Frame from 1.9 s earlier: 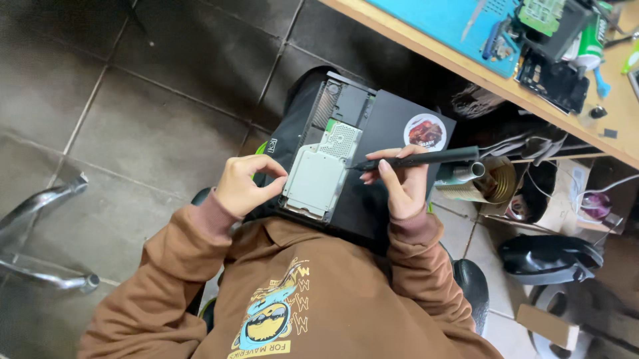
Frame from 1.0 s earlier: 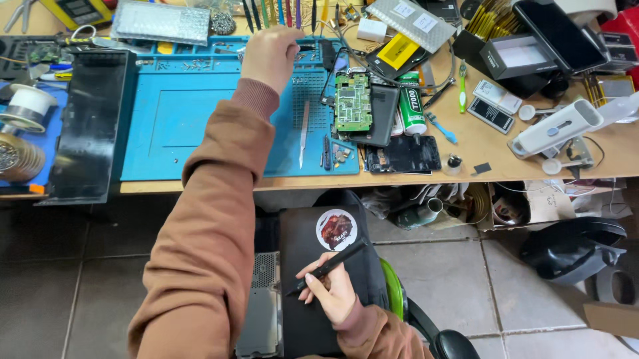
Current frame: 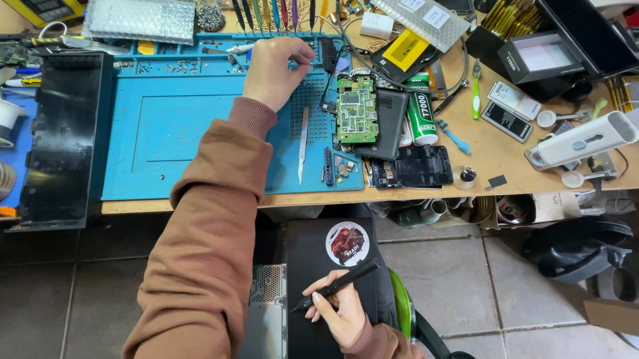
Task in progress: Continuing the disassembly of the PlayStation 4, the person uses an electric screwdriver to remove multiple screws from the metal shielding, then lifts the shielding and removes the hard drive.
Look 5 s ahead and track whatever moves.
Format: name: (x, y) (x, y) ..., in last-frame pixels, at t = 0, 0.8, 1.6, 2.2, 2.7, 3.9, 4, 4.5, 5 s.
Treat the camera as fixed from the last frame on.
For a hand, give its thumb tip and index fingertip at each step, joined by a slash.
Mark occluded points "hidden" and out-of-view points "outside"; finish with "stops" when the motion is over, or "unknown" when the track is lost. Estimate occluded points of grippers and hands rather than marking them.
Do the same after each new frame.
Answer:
black pen-style electric screwdriver: (337, 284) (337, 285) (337, 285) (337, 285) (355, 274) (348, 290) (323, 296) (263, 297) (244, 333)
left hand: (312, 68)/(318, 63) (309, 70)/(325, 55) (304, 76)/(325, 55) (321, 74)/(320, 56) (282, 153)/(282, 147) (231, 302)/(216, 265) (228, 305)/(224, 280) (234, 333)/(233, 318) (237, 331)/(238, 316)
right hand: (317, 299)/(325, 292) (317, 301)/(326, 293) (316, 303)/(325, 295) (318, 302)/(326, 294) (339, 285)/(347, 279) (328, 301)/(341, 289) (301, 312)/(313, 299) (243, 319)/(255, 305) (229, 344)/(227, 337)

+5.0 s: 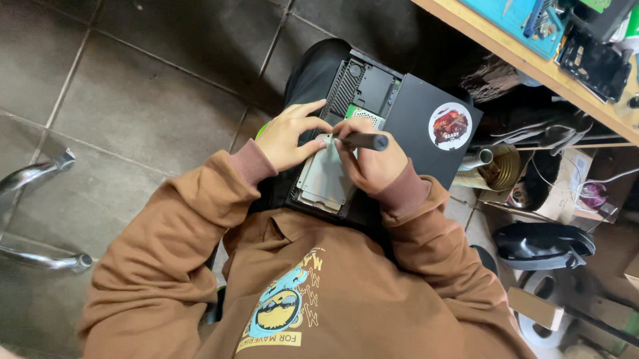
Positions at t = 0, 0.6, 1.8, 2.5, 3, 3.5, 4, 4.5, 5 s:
black pen-style electric screwdriver: (363, 142) (362, 126) (427, 154) (429, 151) (428, 152) (430, 150) (432, 150) (437, 144) (439, 157)
left hand: (325, 149)/(330, 137) (331, 142)/(330, 136) (422, 58)/(426, 40) outside outside outside outside (404, 83)/(403, 81) (383, 98)/(386, 90)
right hand: (338, 146)/(347, 137) (339, 145)/(342, 129) (401, 162)/(412, 159) (406, 157)/(414, 154) (405, 158)/(414, 155) (408, 157)/(417, 155) (409, 159)/(421, 154) (425, 152)/(425, 134) (422, 156)/(424, 145)

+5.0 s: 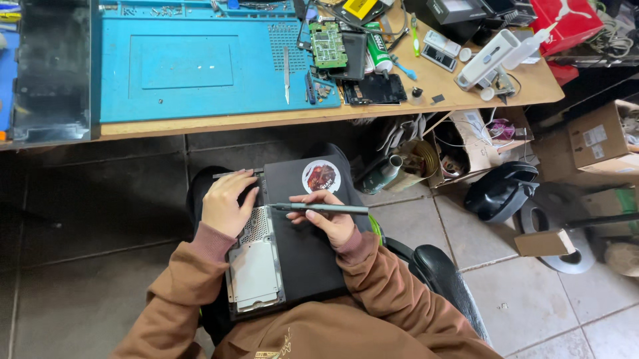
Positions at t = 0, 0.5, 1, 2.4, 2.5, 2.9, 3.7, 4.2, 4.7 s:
black pen-style electric screwdriver: (323, 208) (321, 202) (328, 204) (331, 194) (332, 194) (334, 194) (334, 194) (344, 190) (284, 72)
dark blue screwdriver bit holder strip: (310, 89) (310, 89) (310, 89) (305, 87) (306, 77) (303, 73) (282, 84) (288, 88) (283, 82)
left hand: (257, 192)/(256, 185) (255, 192)/(256, 186) (271, 202)/(274, 200) (314, 114)/(309, 65) (314, 103)/(307, 56) (298, 102)/(301, 47) (285, 93)/(285, 82) (282, 89)/(277, 86) (278, 87)/(276, 83)
right hand: (309, 217)/(308, 207) (320, 211)/(315, 203) (322, 213)/(327, 211) (326, 201)/(332, 194) (327, 201)/(333, 195) (330, 201)/(335, 194) (331, 200)/(336, 193) (342, 191)/(339, 188) (290, 92)/(294, 76)

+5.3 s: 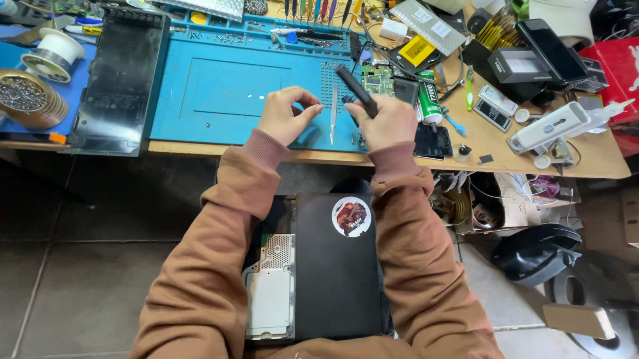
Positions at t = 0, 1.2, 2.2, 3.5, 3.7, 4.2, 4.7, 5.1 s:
black pen-style electric screwdriver: (358, 92) (384, 221) (381, 223) (385, 235) (385, 236) (375, 246) (317, 252) (302, 210)
left hand: (324, 111)/(322, 107) (353, 174)/(351, 172) (351, 135)/(348, 131) (360, 183)/(357, 181) (357, 191)/(354, 191) (319, 220)/(316, 223) (254, 236)/(258, 239) (251, 242)/(255, 236)
right hand: (350, 112)/(358, 115) (380, 215)/(376, 197) (377, 216)/(374, 200) (380, 232)/(377, 215) (380, 233)/(375, 216) (365, 241)/(351, 229) (286, 254)/(278, 248) (290, 230)/(279, 221)

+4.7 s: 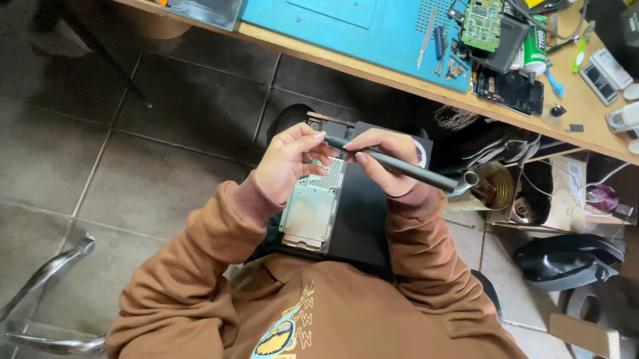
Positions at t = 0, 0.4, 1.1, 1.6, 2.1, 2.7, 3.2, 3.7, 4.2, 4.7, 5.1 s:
black pen-style electric screwdriver: (389, 164) (371, 132) (371, 128) (349, 141) (350, 133) (359, 132) (366, 131) (340, 147) (344, 147) (350, 140) (349, 134)
left hand: (325, 141)/(326, 146) (313, 152)/(317, 149) (304, 155)/(300, 138) (305, 158)/(303, 141) (316, 155)/(309, 130) (327, 151)/(322, 125) (332, 155)/(325, 127) (309, 165)/(304, 140) (312, 164)/(307, 140) (309, 149)/(311, 131) (363, 149)/(359, 130)
right hand: (358, 158)/(351, 152) (355, 148)/(345, 138) (344, 145)/(353, 139) (326, 154)/(333, 145) (326, 150)/(328, 151) (315, 137)/(313, 141) (339, 150)/(335, 153) (322, 159)/(323, 152) (327, 160)/(327, 155) (329, 159)/(329, 154) (316, 165)/(314, 156)

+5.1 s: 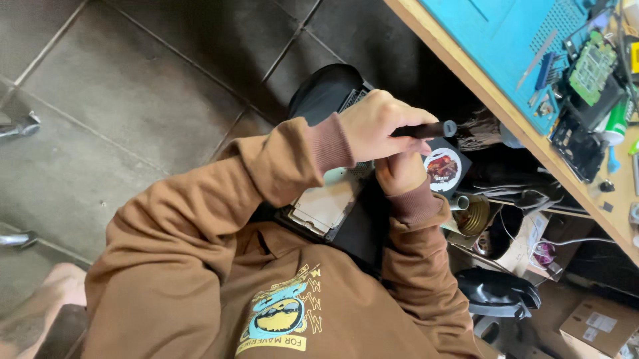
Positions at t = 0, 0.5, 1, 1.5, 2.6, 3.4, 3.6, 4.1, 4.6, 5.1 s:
black pen-style electric screwdriver: (417, 131) (424, 133) (425, 132) (408, 136) (414, 136) (416, 138) (442, 145) (468, 148) (469, 162) (436, 167)
left hand: (433, 157)/(439, 134) (432, 149)/(433, 133) (431, 150)/(433, 131) (364, 106)/(343, 113) (358, 147)/(357, 139) (352, 146)/(354, 138) (353, 146)/(354, 137) (361, 143)/(359, 140) (373, 126)/(370, 124) (363, 132)/(364, 126)
right hand: (359, 147)/(361, 136) (350, 160)/(350, 152) (364, 155)/(362, 147) (379, 147)/(381, 143) (380, 144)/(384, 142) (381, 145)/(385, 142) (405, 145)/(409, 143) (430, 146)/(434, 145) (435, 160)/(438, 160) (413, 169)/(413, 167)

